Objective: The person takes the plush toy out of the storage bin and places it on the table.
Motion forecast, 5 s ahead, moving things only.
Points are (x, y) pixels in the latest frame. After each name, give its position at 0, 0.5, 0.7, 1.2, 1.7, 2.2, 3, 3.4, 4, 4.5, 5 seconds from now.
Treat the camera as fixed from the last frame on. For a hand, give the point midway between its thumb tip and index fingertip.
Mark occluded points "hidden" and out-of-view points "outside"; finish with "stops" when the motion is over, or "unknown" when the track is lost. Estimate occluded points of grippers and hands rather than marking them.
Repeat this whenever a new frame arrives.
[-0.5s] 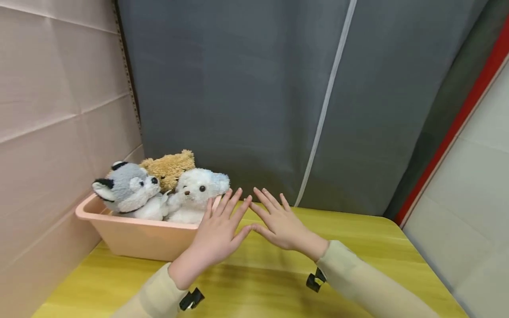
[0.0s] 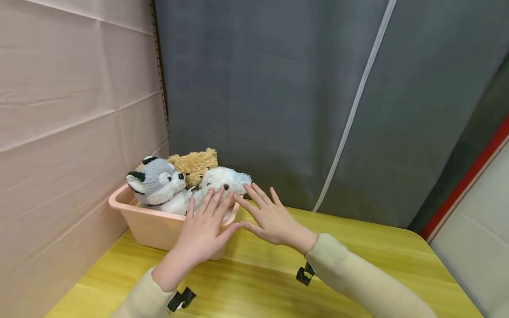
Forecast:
white plush teddy bear: (218, 190) (218, 190) (218, 190) (218, 190) (218, 190) (210, 200) (211, 201) (212, 201) (217, 202) (221, 202) (226, 200)
left hand: (235, 209) (225, 215) (226, 214) (224, 222) (221, 229) (219, 231) (219, 230) (220, 230) (222, 236) (223, 242) (224, 243)

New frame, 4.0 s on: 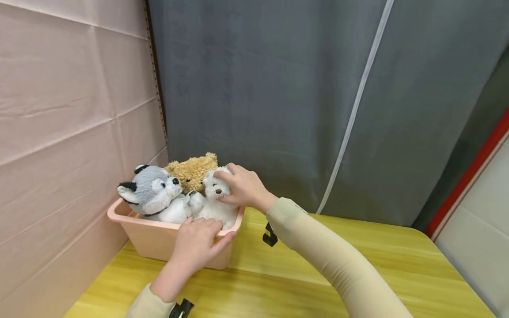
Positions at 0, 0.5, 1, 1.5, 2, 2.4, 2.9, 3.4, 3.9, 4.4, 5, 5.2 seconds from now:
white plush teddy bear: (216, 203) (224, 205) (232, 205) (236, 201) (242, 198) stops
left hand: (225, 237) (227, 244) (229, 245) stops
right hand: (214, 188) (220, 185) (224, 180) (229, 174) (238, 167) stops

